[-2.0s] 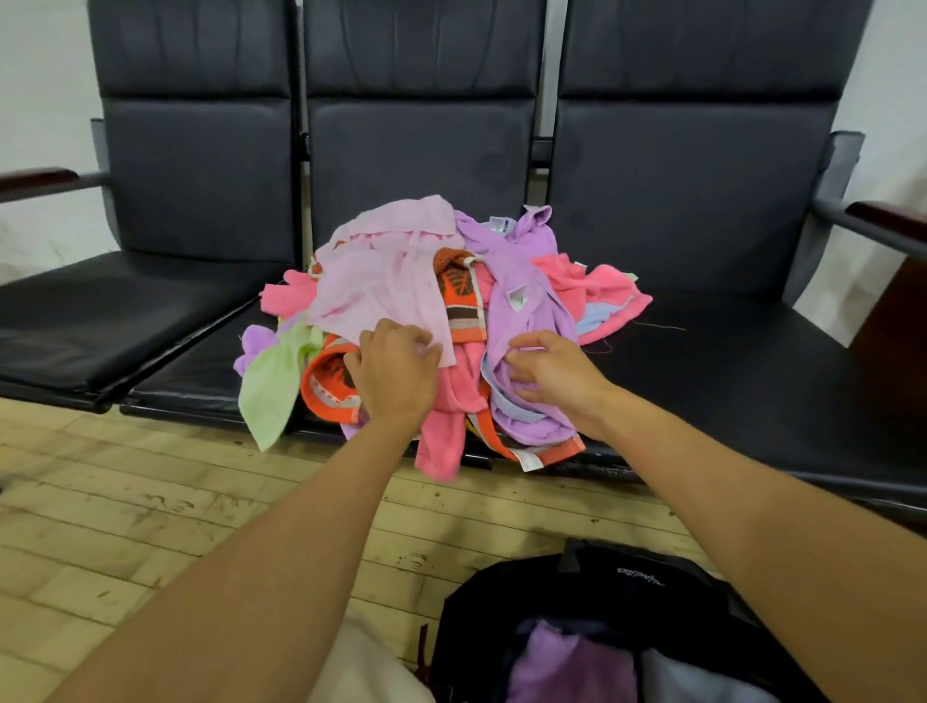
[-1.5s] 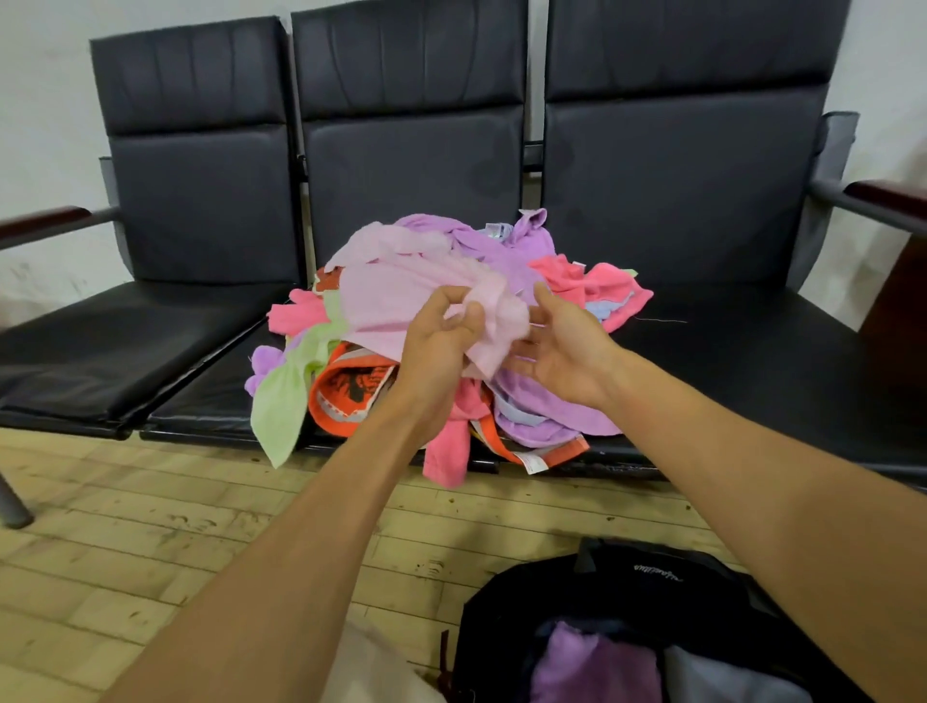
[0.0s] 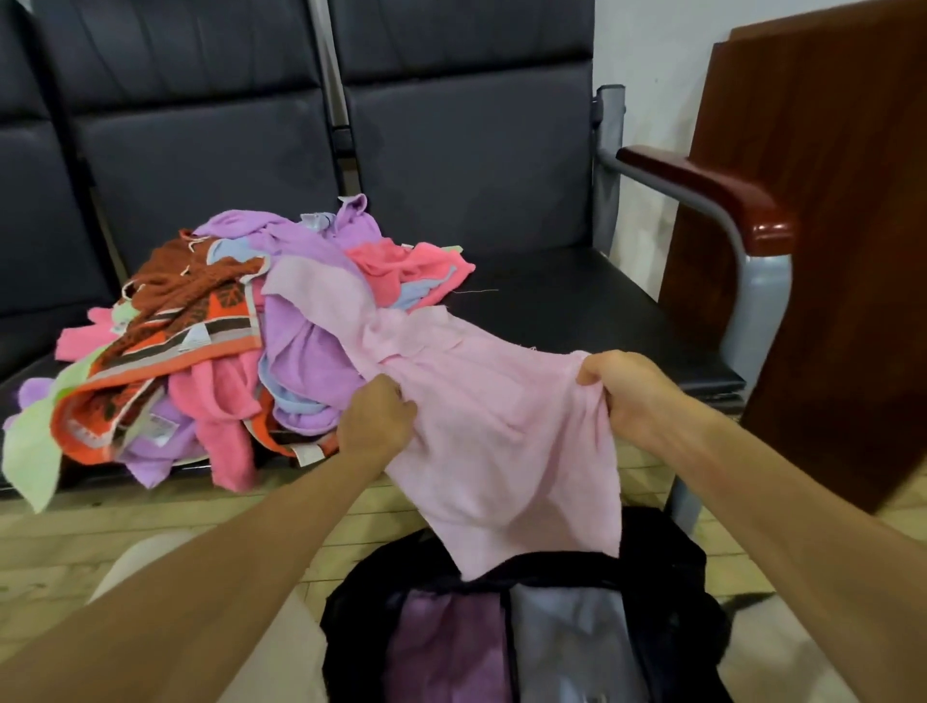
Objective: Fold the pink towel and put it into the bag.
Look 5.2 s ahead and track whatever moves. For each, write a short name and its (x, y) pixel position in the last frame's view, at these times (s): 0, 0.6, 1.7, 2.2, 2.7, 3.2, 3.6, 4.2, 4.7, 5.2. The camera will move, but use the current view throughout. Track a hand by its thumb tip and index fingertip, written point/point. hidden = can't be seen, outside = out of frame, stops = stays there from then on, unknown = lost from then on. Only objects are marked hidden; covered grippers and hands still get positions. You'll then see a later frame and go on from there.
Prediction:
light pink towel: (490, 420) (468, 433) (516, 453) (488, 468) (506, 464) (517, 354) (503, 365) (479, 326) (528, 296) (532, 359)
left hand: (410, 401)/(399, 401) (404, 397)/(427, 392) (378, 366)/(404, 372) (321, 329)/(339, 337) (333, 338)/(339, 327) (313, 199)/(316, 182) (285, 194)/(284, 182) (276, 198)/(282, 145) (358, 168)/(361, 172) (411, 356)/(417, 361)
right hand: (575, 380)/(569, 377) (533, 412)/(521, 420) (648, 327)/(651, 324) (648, 335)/(638, 339) (680, 339)/(674, 319) (746, 169)/(756, 151) (725, 194)/(734, 178) (721, 147)/(708, 134) (686, 130)/(666, 135) (643, 340)/(629, 350)

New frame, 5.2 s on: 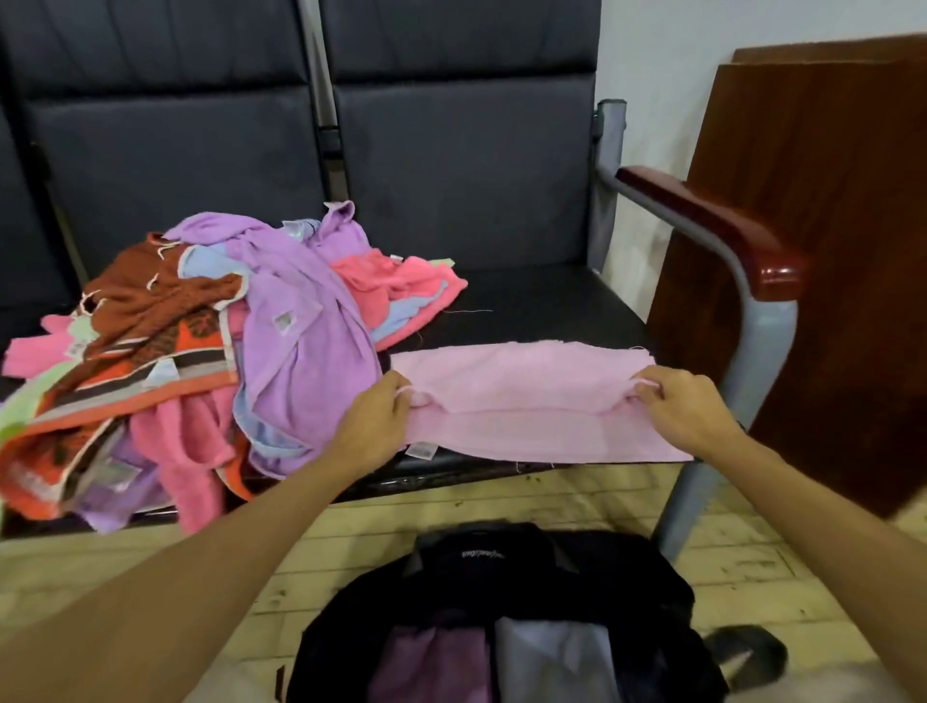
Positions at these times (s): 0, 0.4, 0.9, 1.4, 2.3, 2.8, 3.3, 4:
light pink towel: (529, 399) (534, 400) (531, 413) (529, 409) (519, 417) (546, 414) (581, 427) (529, 427)
left hand: (401, 392)/(408, 396) (386, 364)/(394, 367) (392, 395)/(393, 422) (419, 405)/(383, 393) (402, 368)/(395, 371) (487, 332)/(502, 331) (635, 381)/(637, 387) (468, 429)/(488, 412)
right hand: (645, 383)/(629, 390) (694, 329)/(678, 320) (664, 443)/(650, 429) (650, 405)/(680, 424) (618, 394)/(627, 395) (632, 393)/(622, 391) (637, 390)/(613, 395) (563, 356)/(554, 353)

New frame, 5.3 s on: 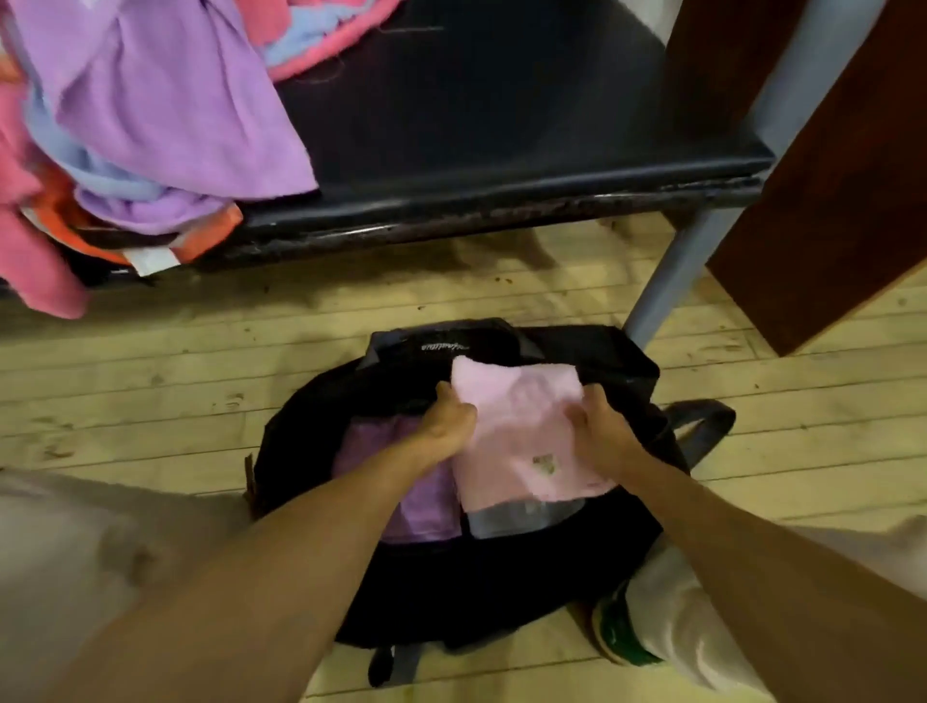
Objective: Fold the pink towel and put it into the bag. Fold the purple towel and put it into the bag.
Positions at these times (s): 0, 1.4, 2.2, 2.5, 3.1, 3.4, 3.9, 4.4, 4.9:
light pink towel: (524, 432) (516, 451) stops
purple towel: (181, 94) (181, 94) (171, 12) (196, 20) (443, 125) (472, 170) (414, 209) (439, 255) (480, 269)
left hand: (464, 411)/(449, 392) (394, 302)/(417, 300) outside outside/(8, 44) (333, 28)/(367, 64) (375, 77)/(400, 92) (371, 185)/(389, 158) (362, 139)/(385, 143) (297, 113)/(300, 110)
right hand: (570, 407)/(584, 410) (519, 260)/(509, 267) (64, 138)/(140, 141) (174, 79)/(173, 93) (542, 4)/(508, 4) (498, 88)/(511, 103) (469, 189)/(498, 202) (503, 149)/(478, 155) (614, 132)/(597, 145)

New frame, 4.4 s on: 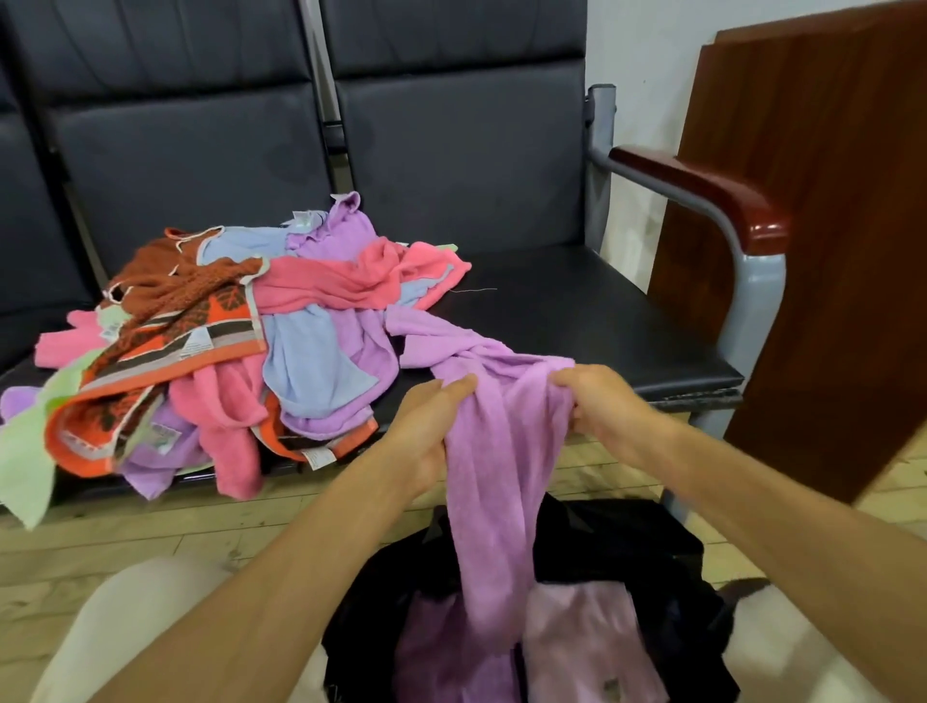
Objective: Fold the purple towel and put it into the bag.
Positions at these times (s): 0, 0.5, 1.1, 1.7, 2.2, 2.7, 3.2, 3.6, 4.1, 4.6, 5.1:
purple towel: (500, 442) (543, 464) (543, 551) (533, 455) (511, 469) (528, 456) (527, 388) (522, 361) (534, 299) (542, 364) (534, 349)
left hand: (466, 383)/(481, 384) (436, 375)/(438, 374) (430, 348)/(425, 360) (358, 339)/(374, 352) (333, 330)/(347, 342) (350, 328)/(359, 320) (326, 247)/(334, 251) (300, 175)/(302, 181) (381, 180)/(382, 163) (413, 349)/(421, 349) (410, 356)/(419, 349)
right hand: (553, 384)/(537, 387) (624, 378)/(614, 383) (650, 342)/(620, 341) (649, 333)/(641, 346) (659, 342)/(676, 338) (707, 306)/(683, 300) (720, 241)/(733, 220) (716, 177)/(727, 188) (687, 129)/(674, 129) (650, 337)/(643, 351) (645, 309)/(632, 311)

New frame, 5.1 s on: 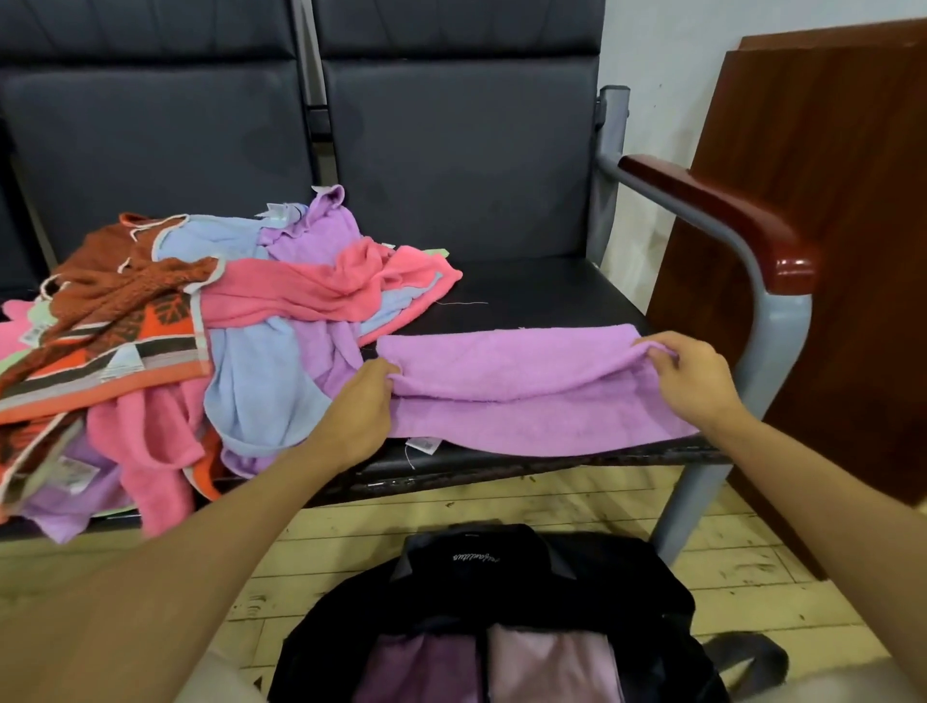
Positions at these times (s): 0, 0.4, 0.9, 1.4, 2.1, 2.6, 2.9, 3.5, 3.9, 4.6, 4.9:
purple towel: (524, 388) (533, 399) (520, 399) (522, 401) (522, 424) (582, 420) (577, 418) (533, 421) (462, 437) (460, 649) (441, 690)
left hand: (383, 384)/(395, 375) (373, 381)/(385, 387) (395, 403)/(361, 401) (407, 412)/(385, 411) (386, 368)/(390, 365) (578, 331)/(579, 339) (639, 374)/(634, 408) (466, 402)/(482, 394) (426, 417)/(454, 426) (415, 608)/(425, 605) (393, 651)/(394, 653)
right hand: (653, 347)/(637, 346) (684, 365)/(664, 367) (659, 392)/(673, 378) (644, 383)/(660, 402) (607, 389)/(616, 392) (635, 390)/(610, 400) (646, 364)/(606, 391) (571, 360)/(559, 355) (479, 361)/(459, 351) (512, 618)/(507, 598) (492, 669)/(480, 643)

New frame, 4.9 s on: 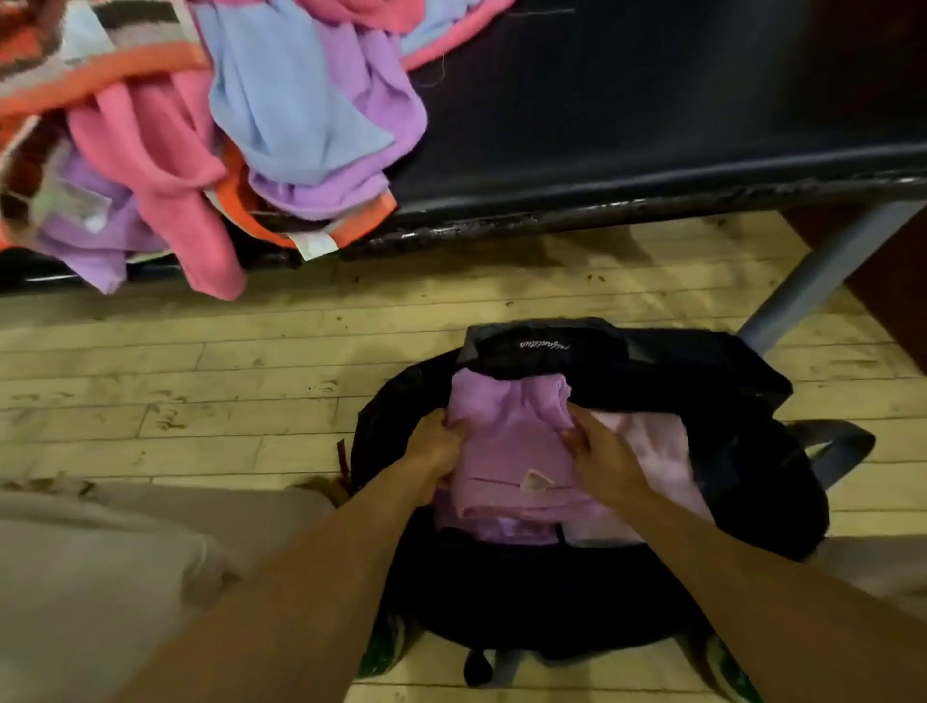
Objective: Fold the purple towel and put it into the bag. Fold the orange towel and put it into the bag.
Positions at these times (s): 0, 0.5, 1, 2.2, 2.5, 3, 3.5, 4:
purple towel: (514, 449) (494, 473) (479, 449) stops
orange patterned towel: (87, 51) (87, 51) (87, 51) (123, 39) (135, 42) (112, 15) (209, 12) (458, 90)
left hand: (466, 417)/(465, 421) (441, 457)/(437, 465) (494, 392)/(502, 399) (114, 112)/(90, 90) (105, 91)/(121, 88) outside outside outside/(248, 67)
right hand: (564, 436)/(551, 416) (541, 478)/(541, 455) (561, 415)/(559, 406) (202, 77)/(194, 56) (214, 81)/(213, 68) outside/(235, 20) outside outside

